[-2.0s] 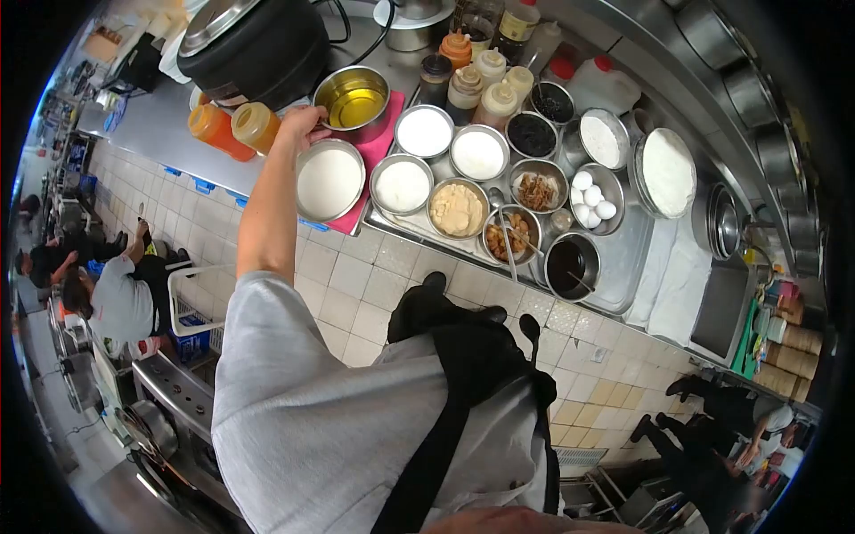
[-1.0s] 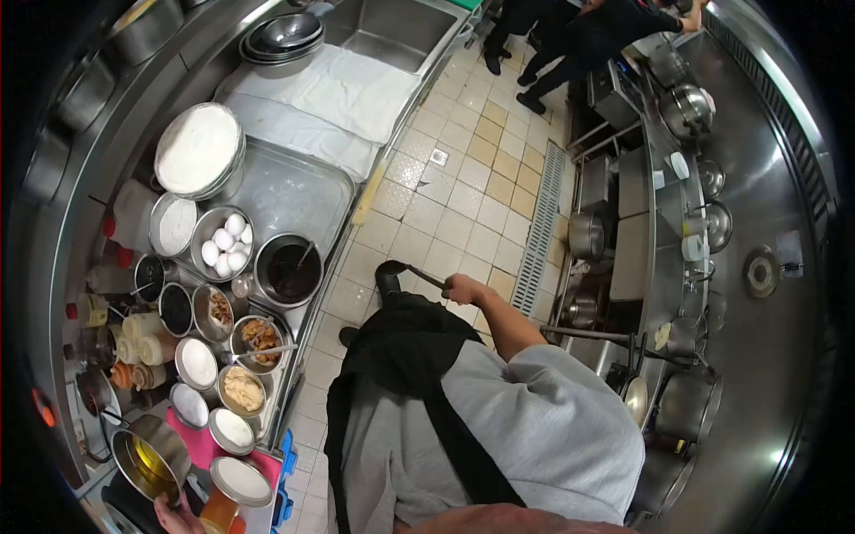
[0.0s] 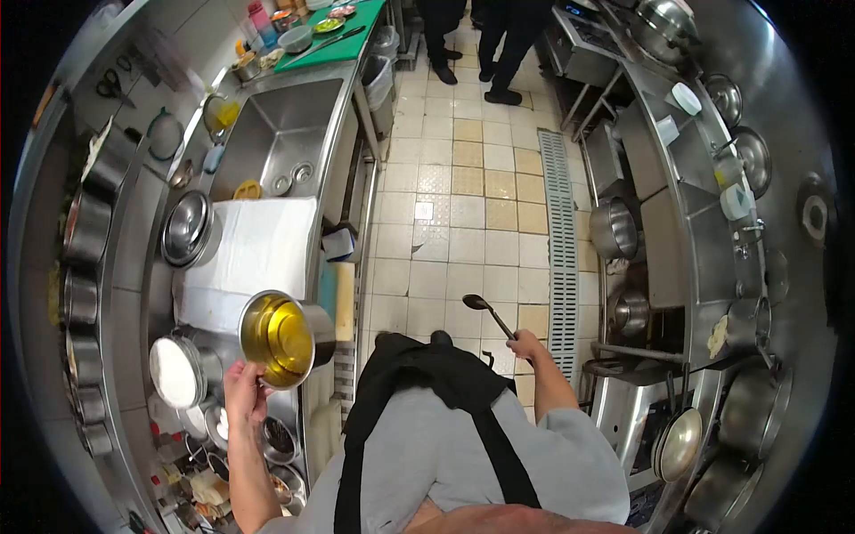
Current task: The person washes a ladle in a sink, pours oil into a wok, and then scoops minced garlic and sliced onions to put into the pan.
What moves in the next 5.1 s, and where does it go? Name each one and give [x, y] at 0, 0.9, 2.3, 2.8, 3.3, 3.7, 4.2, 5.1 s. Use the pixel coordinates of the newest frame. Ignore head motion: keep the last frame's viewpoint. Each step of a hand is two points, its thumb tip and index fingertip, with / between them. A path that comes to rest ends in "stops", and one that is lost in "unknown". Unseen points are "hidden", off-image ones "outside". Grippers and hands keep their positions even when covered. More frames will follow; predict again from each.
steel oil pot: [283, 339] [334, 199] [250, 368] [247, 391] [242, 374] stops
long metal ladle: [494, 316] [481, 285] [456, 269] [490, 263] [530, 181] [569, 170] [581, 157] [605, 121]
left hand: [258, 366]/[258, 363] [296, 194]/[295, 200] [247, 390]/[243, 388] [247, 416]/[246, 414] [287, 247]/[265, 250] [352, 91]/[347, 87] [531, 7]/[533, 5] outside
right hand: [508, 344]/[512, 345] [487, 318]/[490, 323] [480, 293]/[487, 292] [512, 285]/[516, 287] [546, 206]/[550, 212] [575, 190]/[578, 197] [574, 170]/[574, 176] [597, 120]/[594, 120]

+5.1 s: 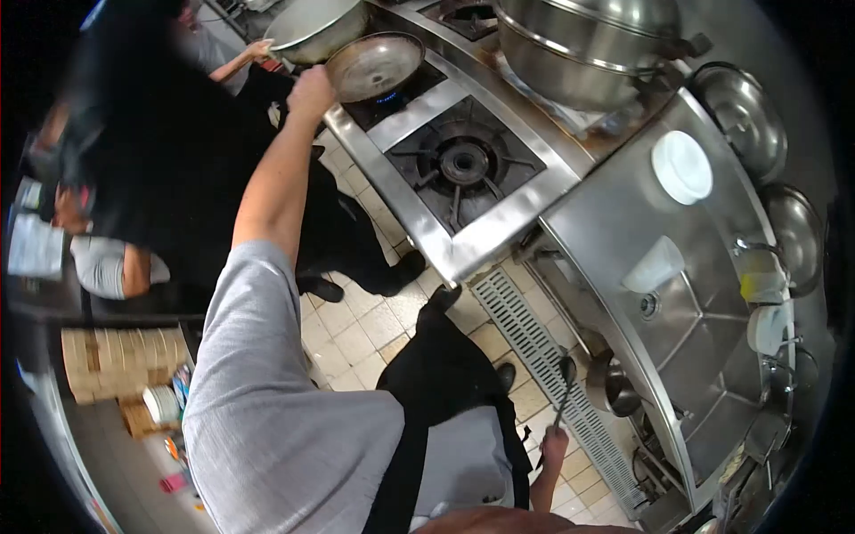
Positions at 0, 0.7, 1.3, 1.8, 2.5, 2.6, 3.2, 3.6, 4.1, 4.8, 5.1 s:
long metal ladle: [564, 396] [536, 368] [520, 379] [491, 489] outside outside outside outside outside outside outside
dark worn wok: [374, 65] [376, 68] [418, 53] [546, 246] [650, 517] [633, 532] outside outside outside outside outside
left hand: [326, 81]/[319, 76] [309, 61]/[310, 61] [405, 6]/outside [599, 95]/[579, 4] outside outside unknown
right hand: [550, 426]/[547, 435] [516, 374]/[512, 380] [498, 404]/[494, 407] [468, 506]/[461, 506] outside outside outside outside outside outside outside

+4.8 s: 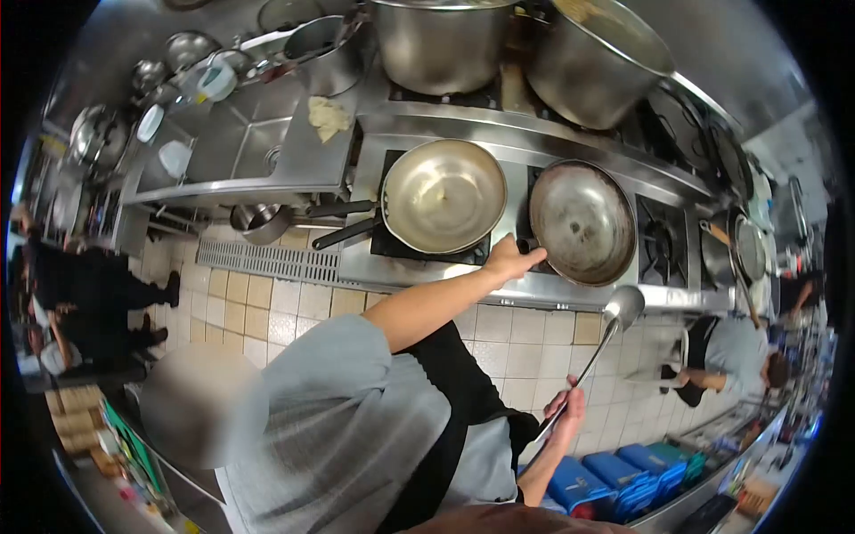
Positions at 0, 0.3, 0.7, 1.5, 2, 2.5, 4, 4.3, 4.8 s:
long metal ladle: [596, 352] [584, 272] hidden hidden [585, 260] stops
dark worn wok: [581, 223] [585, 240] stops
orange utility lighter: outside outside outside outside hidden hidden [614, 308] [614, 297] [612, 288]
metal gas valve handle: hidden hidden hidden hidden hidden [619, 339] [561, 301] stops
left hand: [545, 252]/[529, 253] [491, 328]/[481, 318] [525, 360]/[519, 353] [468, 380]/[459, 365] [455, 427]/[447, 404] [513, 428]/[504, 415] [565, 304]/[561, 303] [555, 303]/[560, 306] [553, 302]/[561, 305]
right hand: [577, 389]/[572, 378] [588, 298]/[577, 293] [610, 436]/[607, 430] unknown

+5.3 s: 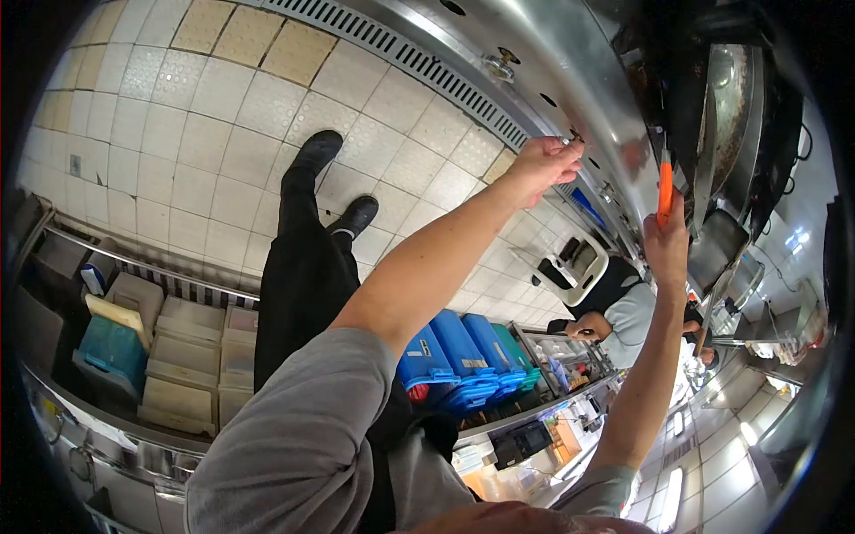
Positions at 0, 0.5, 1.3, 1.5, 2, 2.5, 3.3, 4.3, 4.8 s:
orange utility lighter: [665, 188] [663, 188] [663, 187] [662, 188] [663, 196] [663, 194] [645, 241] outside outside
left hand: [582, 145]/[578, 153] [567, 135]/[572, 149] [574, 135]/[575, 144] [579, 143]/[574, 141] [584, 146]/[573, 156] [576, 135]/[572, 149] [381, 177]/[377, 165] [444, 269]/[420, 237] [404, 357]/[390, 324]
right hand: [656, 222]/[668, 187] [653, 221]/[663, 191] [653, 219]/[664, 186] [652, 221]/[665, 186] [650, 230]/[663, 198] [651, 230]/[661, 201] [623, 269]/[645, 236] outside outside

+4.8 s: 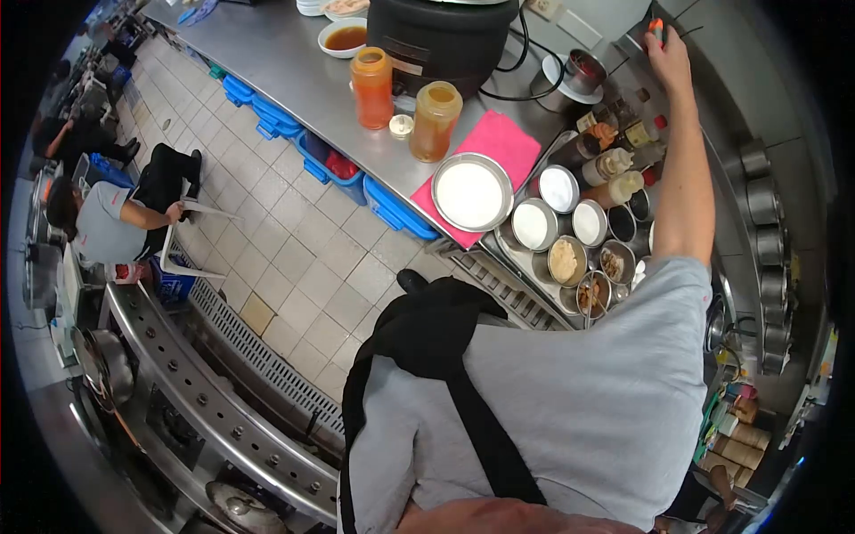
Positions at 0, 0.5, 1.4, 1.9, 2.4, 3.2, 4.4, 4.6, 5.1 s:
steel oil pot: hidden hidden [656, 345] [661, 342] [661, 346] [651, 385] outside outside outside
metal gas valve handle: [228, 350] [228, 350] [228, 350] [228, 350] [228, 350] [228, 350] [228, 350] [235, 370] [264, 439]
left hand: [342, 412]/[349, 413] [313, 374]/[315, 376] [360, 389]/[355, 390] [448, 410]/[432, 404] [485, 404]/[468, 392] [618, 420]/[636, 399] outside outside [413, 529]/outside
right hand: [647, 37]/[659, 32] [679, 94]/[704, 72] [665, 376]/[668, 377] [655, 356]/[656, 347] [659, 360]/[670, 341] [661, 386]/[671, 355] [322, 503]/[316, 489] [302, 477]/[295, 466] [278, 470]/[269, 459]

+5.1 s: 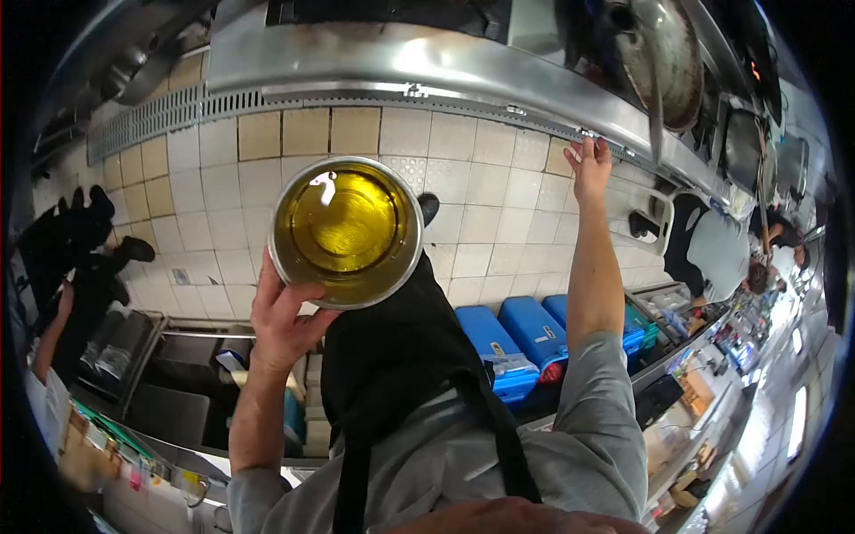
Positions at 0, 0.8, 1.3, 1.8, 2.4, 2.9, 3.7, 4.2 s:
steel oil pot: [346, 232] [284, 227] [274, 224] [276, 226] [227, 293] [341, 334] [204, 194] [206, 209]
metal gas valve handle: [586, 133] [584, 133] [588, 135] [594, 138] [632, 155] [632, 155] hidden hidden
left hand: [342, 299]/[317, 288] [296, 285]/[271, 276] [286, 280]/[263, 270] [285, 280]/[263, 274] [251, 353]/[212, 348] [324, 383]/[275, 399] [226, 274]/[193, 271] [216, 280]/[197, 277]
right hand: [588, 139]/[595, 137] [575, 127]/[584, 125] [576, 126]/[583, 123] [574, 128]/[583, 126] [663, 200]/[632, 182] [599, 160]/[596, 160] [580, 128]/[583, 125] [579, 130]/[583, 125]

